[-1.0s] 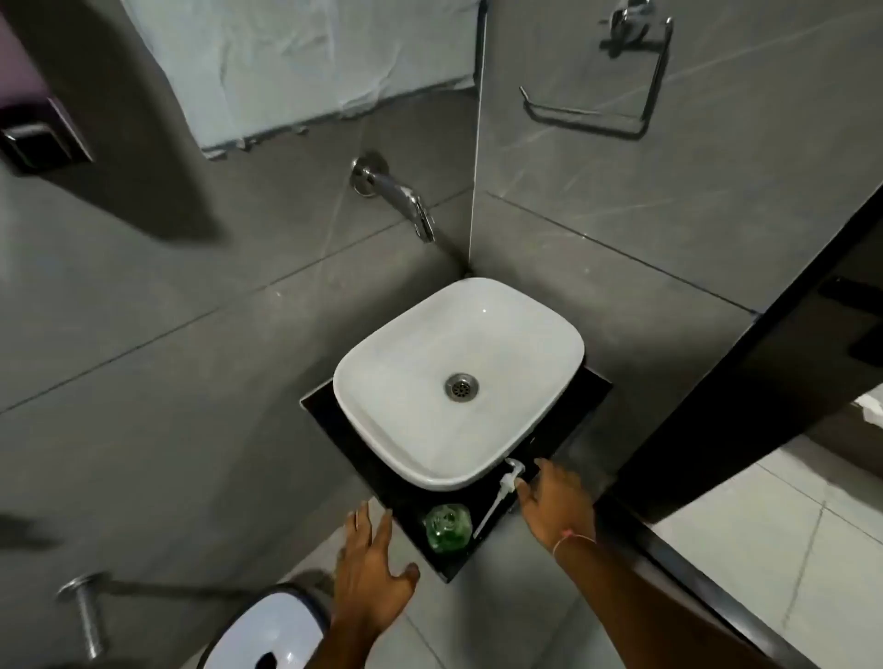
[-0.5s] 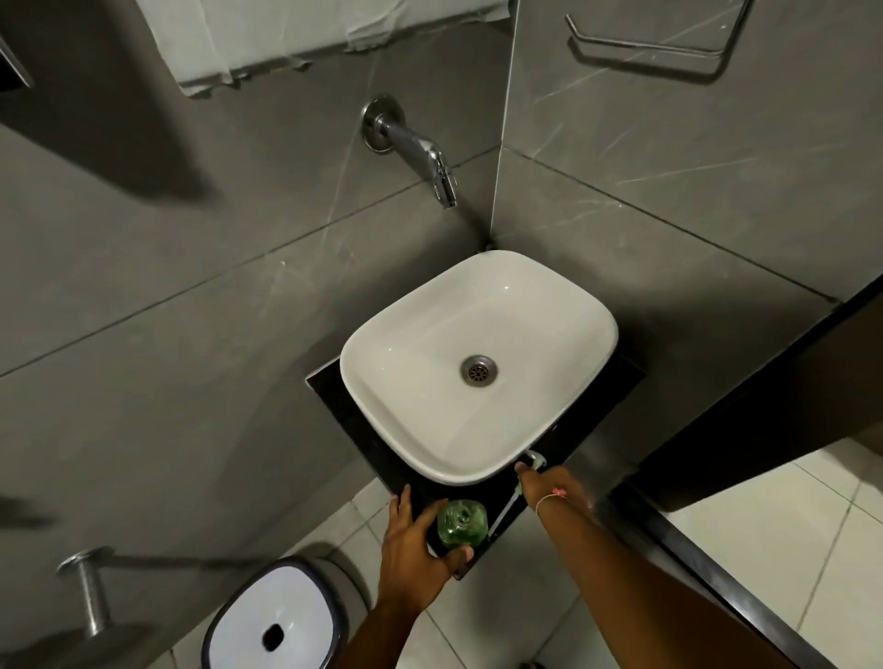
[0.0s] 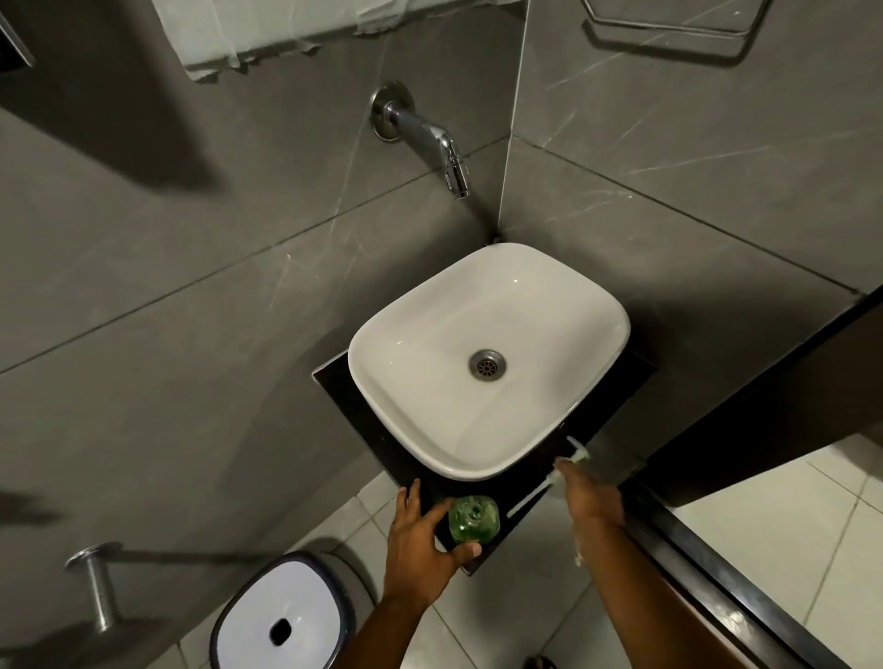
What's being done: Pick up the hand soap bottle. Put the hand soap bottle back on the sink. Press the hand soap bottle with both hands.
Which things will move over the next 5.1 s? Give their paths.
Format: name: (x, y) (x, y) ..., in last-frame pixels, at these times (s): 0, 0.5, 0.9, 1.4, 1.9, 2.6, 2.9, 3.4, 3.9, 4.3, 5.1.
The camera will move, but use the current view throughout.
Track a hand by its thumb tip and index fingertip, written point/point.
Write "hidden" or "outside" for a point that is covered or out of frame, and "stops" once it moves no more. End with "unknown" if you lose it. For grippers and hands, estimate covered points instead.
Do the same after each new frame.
white soap pump with tube: (557, 473) (504, 481) (476, 511) stops
left hand: (482, 550)/(459, 497) (479, 547)/(459, 496) (477, 544)/(456, 497) (469, 543)/(455, 496) (474, 543)/(457, 495) (467, 542)/(456, 500) (475, 544)/(456, 496) (468, 542)/(455, 500) (467, 544)/(456, 516) (468, 543)/(454, 501) (465, 541)/(454, 506)
right hand: (556, 461)/(558, 484) (494, 499)/(512, 476) (466, 529)/(484, 504) (456, 528)/(484, 508) (461, 528)/(478, 507) (449, 527)/(481, 523) (461, 518)/(472, 505) (448, 519)/(486, 517) (447, 516)/(483, 519) (454, 525)/(482, 512) (445, 519)/(478, 510)

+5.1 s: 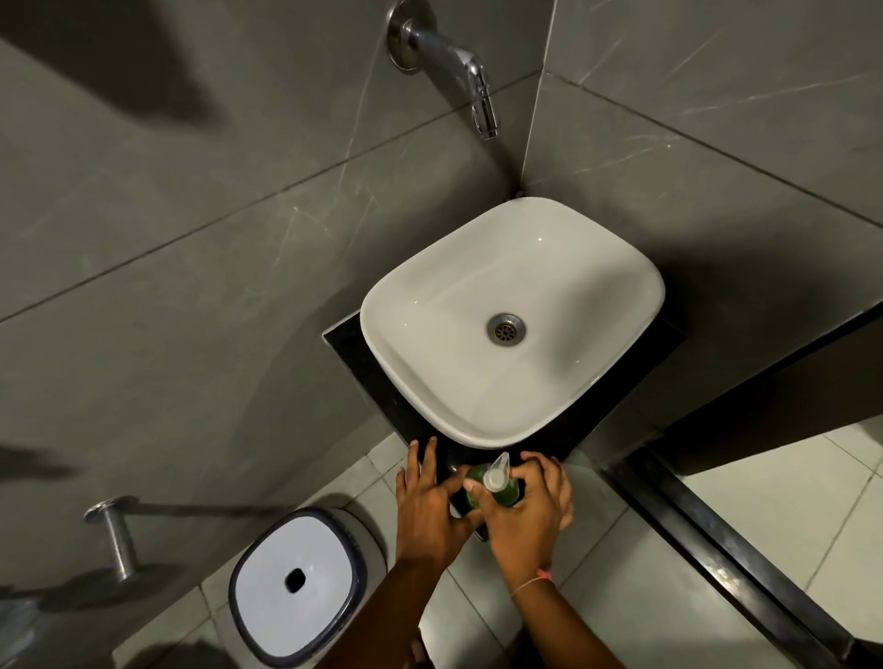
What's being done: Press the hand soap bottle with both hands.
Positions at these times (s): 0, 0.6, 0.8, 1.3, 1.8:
right hand: (462, 487)/(497, 479) (477, 495)/(491, 460) (469, 491)/(496, 473) (480, 490)/(494, 473) (481, 484)/(496, 462)

